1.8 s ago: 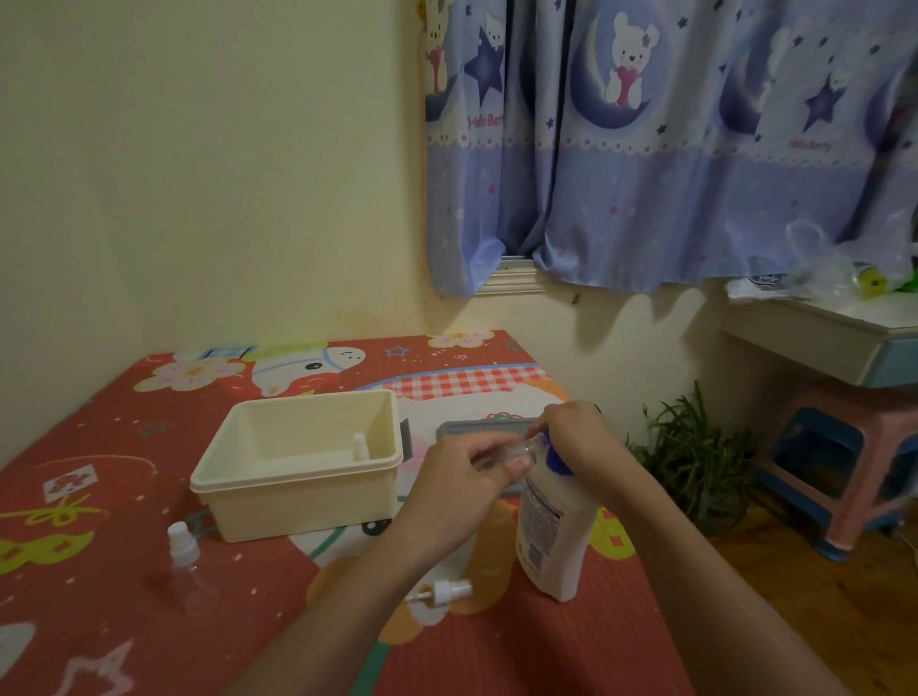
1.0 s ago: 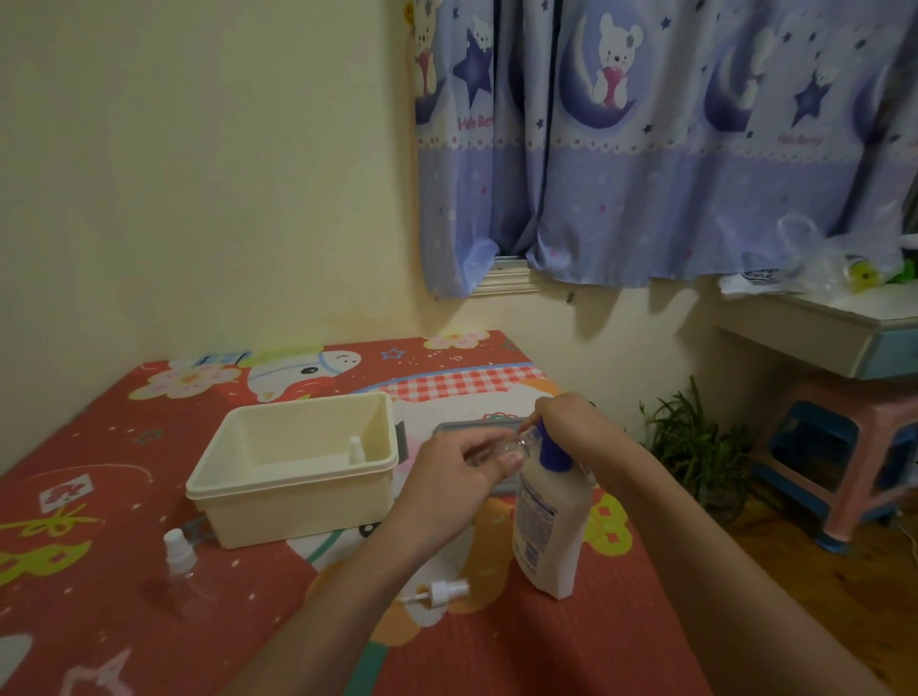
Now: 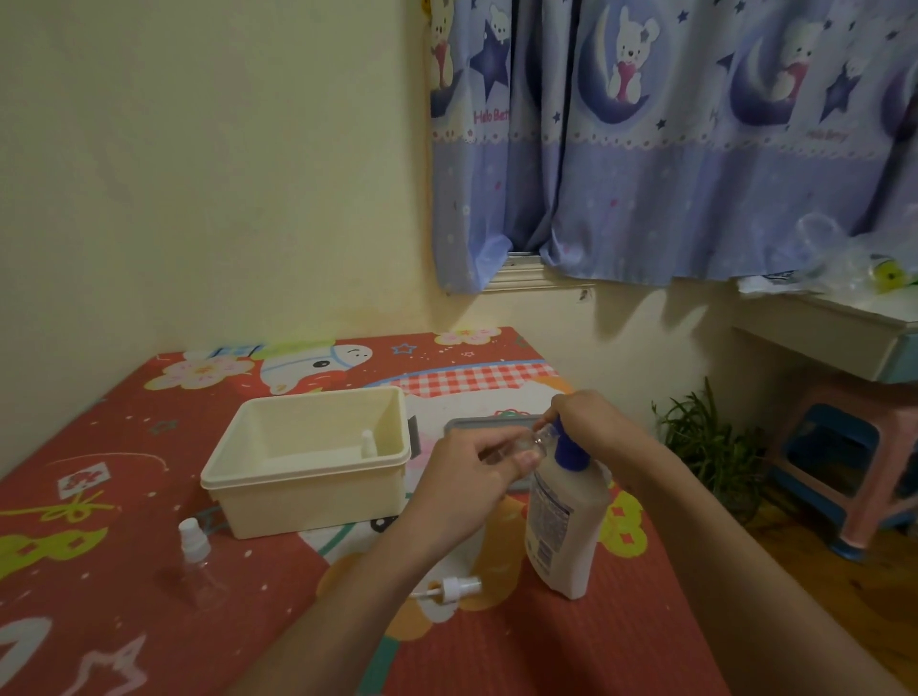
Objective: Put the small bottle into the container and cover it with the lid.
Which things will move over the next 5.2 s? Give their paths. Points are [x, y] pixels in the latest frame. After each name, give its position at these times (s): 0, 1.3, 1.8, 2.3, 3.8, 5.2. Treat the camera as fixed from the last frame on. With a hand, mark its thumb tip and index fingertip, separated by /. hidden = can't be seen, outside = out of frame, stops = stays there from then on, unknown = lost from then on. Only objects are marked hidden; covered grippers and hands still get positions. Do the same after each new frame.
right hand: [559, 407]/[545, 422] [545, 421]/[536, 414] [547, 419]/[532, 410] [550, 419]/[533, 431] [552, 416]/[539, 425] [560, 407]/[544, 419]

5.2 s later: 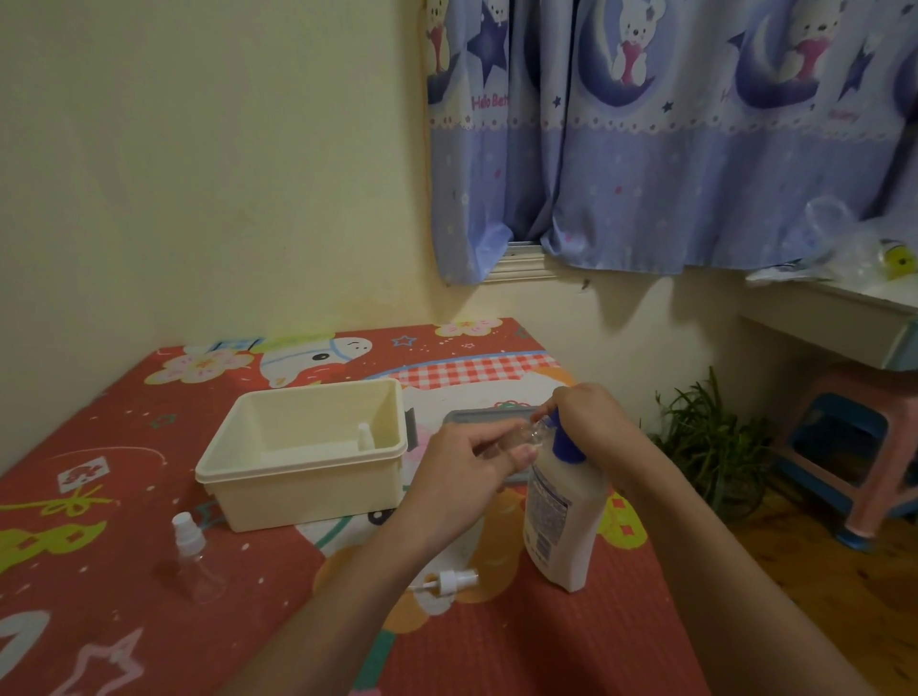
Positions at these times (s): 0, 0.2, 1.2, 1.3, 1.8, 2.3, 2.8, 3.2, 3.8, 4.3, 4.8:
small clear plastic bottle: [506, 443] [506, 448] [507, 446] [509, 445] [498, 460] [458, 452] [373, 444] [363, 463] [350, 475] [342, 482] [341, 486]
white spray cap with tube: [453, 581] [453, 581] [453, 581] [453, 581] [453, 581] [453, 581] [453, 581] [444, 585] [417, 494] [436, 364] [404, 359]
left hand: [531, 446]/[535, 418] [529, 452]/[534, 423] [532, 448]/[532, 419] [535, 443]/[540, 417] [521, 467]/[507, 442] [478, 446]/[460, 423] [389, 438]/[367, 413] [377, 458]/[357, 433] [367, 466]/[346, 437] [362, 480]/[352, 424] [370, 473]/[368, 443]
right hand: [558, 398]/[542, 410] [555, 403]/[538, 418] [557, 401]/[539, 415] [558, 397]/[536, 410] [551, 393]/[536, 416] [522, 319]/[511, 344] [435, 474]/[420, 471] [443, 600]/[438, 563] [405, 499]/[411, 480] [417, 363]/[415, 376] [380, 360]/[382, 375]

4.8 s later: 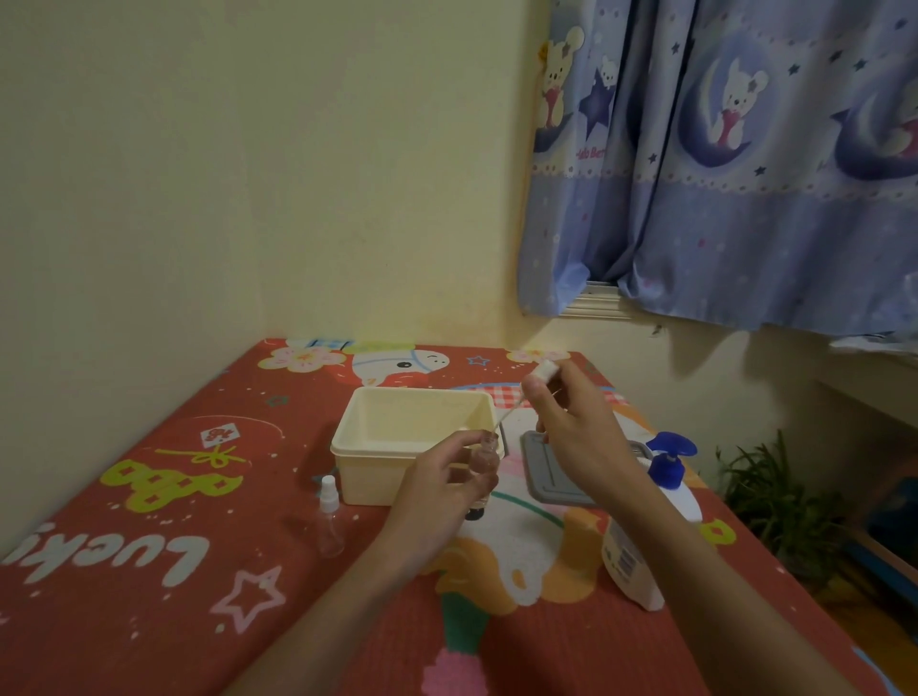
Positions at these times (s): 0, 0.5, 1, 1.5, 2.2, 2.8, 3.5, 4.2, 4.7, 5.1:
small clear plastic bottle: [480, 471] [482, 468] [479, 469] [488, 474] [490, 489] [495, 488] [495, 488] [492, 489] [479, 475] [465, 422]
white spray cap with tube: [542, 375] [503, 417] [503, 430] [509, 437] [507, 439] [511, 437] [509, 436] [505, 438] [495, 432] [487, 382]
left hand: [501, 465]/[509, 439] [500, 457]/[493, 413] [500, 465]/[492, 429] [501, 478]/[496, 434] [500, 485]/[496, 440] [507, 477]/[500, 438] [504, 475]/[495, 441] [500, 476]/[490, 444] [492, 467]/[466, 451] [438, 464]/[447, 463]
right hand: [527, 373]/[522, 385] [491, 421]/[491, 428] [497, 435]/[485, 434] [479, 424]/[523, 462] [485, 448]/[508, 444] [491, 447]/[508, 439] [487, 454]/[501, 439] [488, 453]/[498, 436] [479, 442]/[485, 437] [470, 390]/[480, 390]

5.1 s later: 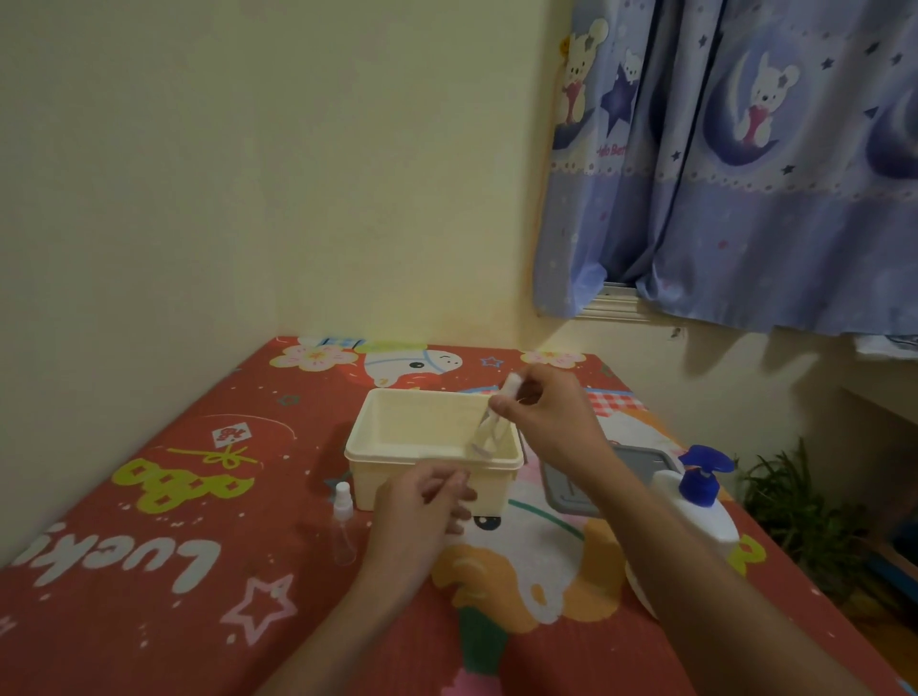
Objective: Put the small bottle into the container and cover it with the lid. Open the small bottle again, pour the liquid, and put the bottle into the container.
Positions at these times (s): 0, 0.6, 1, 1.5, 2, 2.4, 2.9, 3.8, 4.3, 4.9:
small clear plastic bottle: [488, 432] [432, 438] stops
white spray cap with tube: [509, 389] [474, 406] [454, 415] [434, 424] stops
small clear plastic bottle: [344, 541] [344, 541] [344, 541] [344, 536] [343, 531] [369, 512] [438, 492] [480, 500] [494, 501] [501, 506]
white spray cap with tube: [343, 501] [343, 501] [343, 501] [343, 501] [342, 500] [373, 473] [449, 446] [493, 446] [506, 448] [519, 448]
left hand: [457, 473]/[466, 473] [404, 505]/[391, 545] [368, 515]/[358, 546] [346, 484]/[342, 519] [383, 517]/[337, 497] [388, 504]/[383, 482] [453, 479]/[443, 455] [499, 491]/[492, 469] [515, 493]/[505, 469] [521, 494]/[516, 474]
right hand: [490, 397]/[501, 396] [437, 417]/[438, 404] [434, 433]/[428, 423] [437, 372]/[444, 383] [450, 398]/[448, 412] [459, 410]/[452, 422] [428, 456]/[449, 447] [485, 463]/[492, 437] [512, 458]/[506, 419] [500, 460]/[507, 425]

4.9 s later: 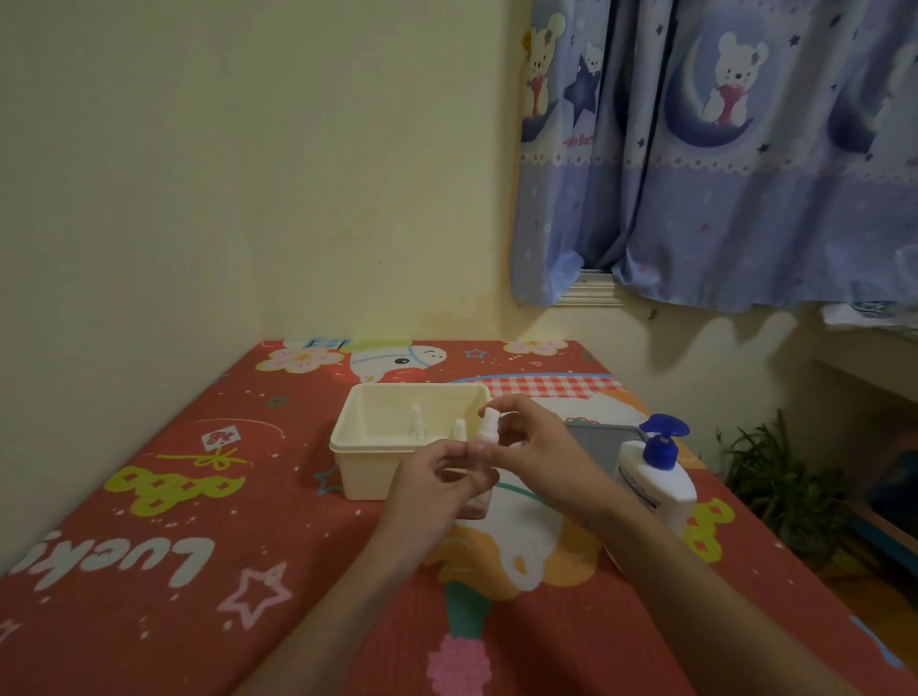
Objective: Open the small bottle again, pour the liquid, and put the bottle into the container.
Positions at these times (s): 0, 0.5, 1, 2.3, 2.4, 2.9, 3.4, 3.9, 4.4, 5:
small clear plastic bottle: [478, 484] [446, 485] [432, 446] [569, 460] [575, 459] [617, 451] [613, 440] stops
white spray cap with tube: [489, 426] [546, 379] [510, 508] [535, 561] stops
left hand: [494, 469]/[488, 451] [463, 481]/[460, 456] [443, 436]/[438, 415] [579, 452]/[584, 428] [592, 457]/[596, 431] [635, 453]/[629, 435] [634, 438]/[640, 422] [634, 441]/[630, 424] [634, 449]/[631, 430] [639, 448]/[631, 424]
right hand: [471, 439]/[479, 406] [535, 393]/[530, 365] [505, 511]/[501, 500] [676, 368]/[660, 386] [656, 382]/[640, 407] [649, 417]/[627, 428] [643, 415]/[627, 427] [636, 417]/[627, 418] [638, 424]/[626, 425] [648, 426]/[633, 426]

